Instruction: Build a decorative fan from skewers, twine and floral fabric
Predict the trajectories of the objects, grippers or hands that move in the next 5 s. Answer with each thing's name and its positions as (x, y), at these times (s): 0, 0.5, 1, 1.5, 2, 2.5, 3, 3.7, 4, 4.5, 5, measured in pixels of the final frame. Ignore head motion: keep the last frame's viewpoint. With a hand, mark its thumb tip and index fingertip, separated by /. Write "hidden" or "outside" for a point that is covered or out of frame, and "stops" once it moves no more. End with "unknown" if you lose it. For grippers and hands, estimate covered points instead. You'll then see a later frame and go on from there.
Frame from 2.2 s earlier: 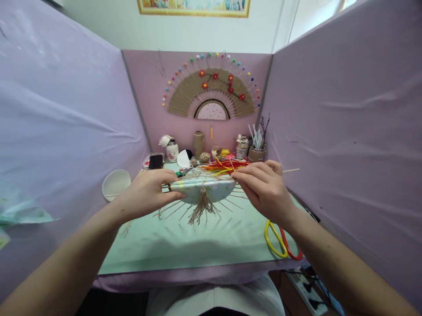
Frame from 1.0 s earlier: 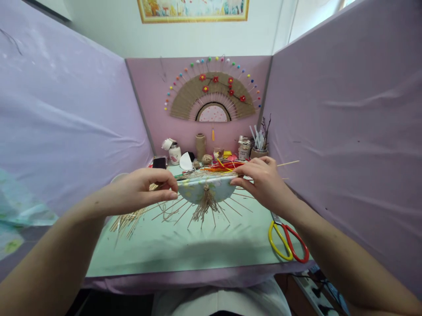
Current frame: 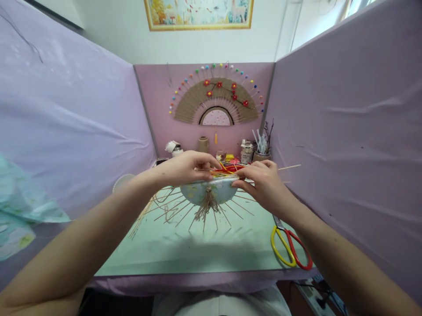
floral fabric fan with skewers and tassel: (209, 190) (211, 189) (211, 187) (212, 187) (211, 187) (211, 187) (210, 187) (212, 188) (215, 189) (214, 189) (218, 191)
left hand: (214, 177)/(219, 172) (213, 177)/(217, 181) (210, 174)/(214, 176) (206, 174)/(214, 178) (201, 174)/(209, 178) (201, 174)/(210, 178) (199, 175)/(208, 179) (201, 188)/(212, 181) (203, 190)/(215, 185) (201, 188)/(213, 185) (206, 191)/(219, 188)
right hand: (232, 179)/(235, 180) (231, 179)/(233, 177) (238, 173)/(235, 176) (236, 172)/(237, 177) (239, 168)/(235, 172) (235, 169)/(235, 169) (234, 171)/(231, 164) (237, 173)/(230, 169) (239, 175)/(231, 171) (245, 168)/(242, 168) (235, 177)/(236, 184)

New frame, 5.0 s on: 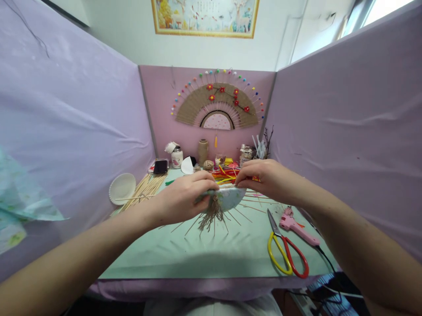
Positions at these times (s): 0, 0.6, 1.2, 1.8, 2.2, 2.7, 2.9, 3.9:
floral fabric fan with skewers and tassel: (219, 195) (219, 197) (218, 194) (218, 195) (217, 194) (216, 191) (214, 178) (210, 198)
left hand: (207, 194)/(220, 191) (207, 196)/(219, 193) (207, 195)/(218, 191) (207, 196)/(219, 192) (207, 196)/(218, 191) (205, 193)/(216, 189) (204, 186)/(215, 181) (199, 210)/(206, 205)
right hand: (236, 182)/(237, 189) (242, 180)/(237, 186) (254, 187)/(240, 176) (247, 195)/(233, 180) (247, 193)/(236, 177) (254, 193)/(251, 185) (251, 196)/(250, 207) (220, 204)/(220, 191)

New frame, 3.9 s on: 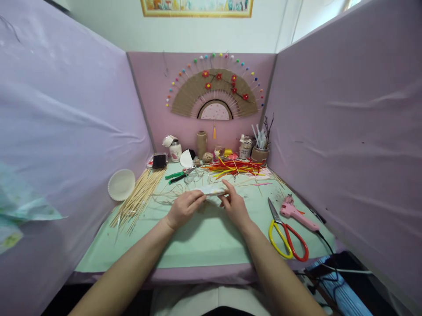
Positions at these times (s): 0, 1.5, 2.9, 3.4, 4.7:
left hand: (200, 202)/(206, 197) (208, 196)/(209, 196) (210, 201)/(211, 190) (208, 199)/(211, 193) (208, 200)/(210, 196)
right hand: (220, 196)/(220, 182) (222, 197)/(217, 190) (221, 197)/(217, 191) (221, 200)/(217, 196) (223, 196)/(227, 193)

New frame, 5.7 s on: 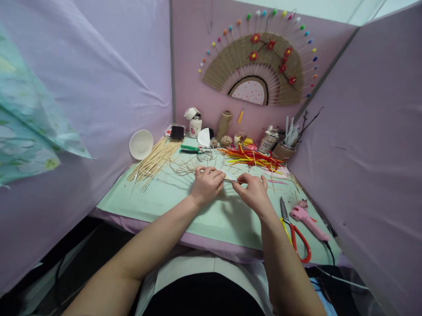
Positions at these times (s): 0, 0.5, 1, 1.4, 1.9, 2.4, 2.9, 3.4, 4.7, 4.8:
floral fabric fan with skewers and tassel: (226, 176) (227, 177) (226, 177) (226, 177) (226, 175) (225, 175) (225, 169) (223, 167) (225, 163) (225, 163)
left hand: (223, 180)/(226, 177) (223, 180)/(225, 177) (222, 181)/(225, 177) (221, 181)/(225, 177) (221, 180)/(224, 176) (221, 179)/(224, 176) (222, 177)/(224, 165) (208, 172)/(215, 168) (212, 170)/(217, 166) (212, 170)/(217, 166)
right hand: (235, 182)/(237, 184) (234, 182)/(237, 184) (234, 182)/(236, 185) (237, 183)/(236, 185) (237, 181)/(234, 184) (233, 179)/(237, 180) (231, 172)/(227, 168) (235, 171)/(234, 164) (229, 176)/(230, 168) (228, 177)/(229, 168)

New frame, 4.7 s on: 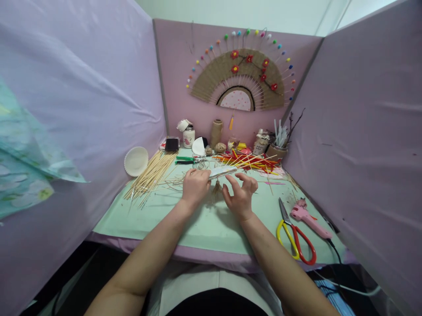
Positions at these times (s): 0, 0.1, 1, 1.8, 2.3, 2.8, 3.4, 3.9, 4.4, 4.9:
floral fabric fan with skewers and tassel: (220, 171) (220, 171) (219, 171) (219, 172) (218, 171) (219, 171) (218, 171) (220, 176) (227, 172) (238, 179)
length of jute twine: (174, 183) (174, 183) (174, 183) (174, 183) (174, 183) (174, 183) (174, 183) (174, 183) (203, 177) (194, 183)
left hand: (208, 179)/(212, 175) (208, 179)/(212, 175) (206, 180)/(211, 175) (208, 181)/(213, 175) (206, 180)/(211, 174) (207, 179)/(212, 173) (206, 180)/(212, 174) (210, 183)/(216, 177) (193, 178)/(199, 170) (198, 174)/(194, 178)
right hand: (225, 184)/(225, 176) (224, 184)/(224, 175) (232, 182)/(234, 172) (226, 186)/(225, 175) (229, 182)/(233, 170) (225, 184)/(229, 168) (233, 183)/(230, 174) (230, 179)/(228, 174) (242, 176)/(240, 172) (256, 181)/(250, 177)

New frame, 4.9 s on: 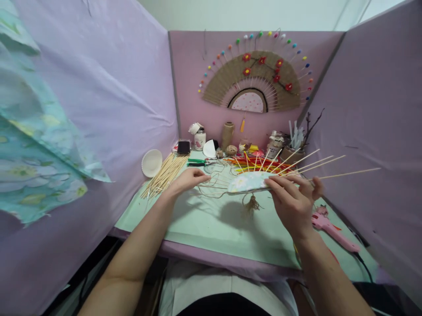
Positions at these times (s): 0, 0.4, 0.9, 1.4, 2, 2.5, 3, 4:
floral fabric fan with skewers and tassel: (251, 182) (255, 185) (262, 184) (256, 173) (244, 178) (246, 177) (245, 177) (251, 172)
length of jute twine: (210, 185) (205, 183) (196, 181) (201, 194) (216, 193) (214, 190) (217, 216) (225, 217)
left hand: (211, 176)/(206, 180) (206, 172)/(206, 172) (178, 172)/(176, 169) (197, 223)/(197, 227) (221, 189)/(219, 191) (235, 222)/(232, 215) (212, 188)/(206, 178) (226, 180)/(213, 163)
right hand: (271, 184)/(265, 180) (277, 187)/(271, 184) (286, 188)/(282, 184) (274, 182)/(274, 176) (264, 187)/(260, 181) (265, 185)/(264, 181) (264, 184)/(263, 179) (263, 179)/(263, 175)

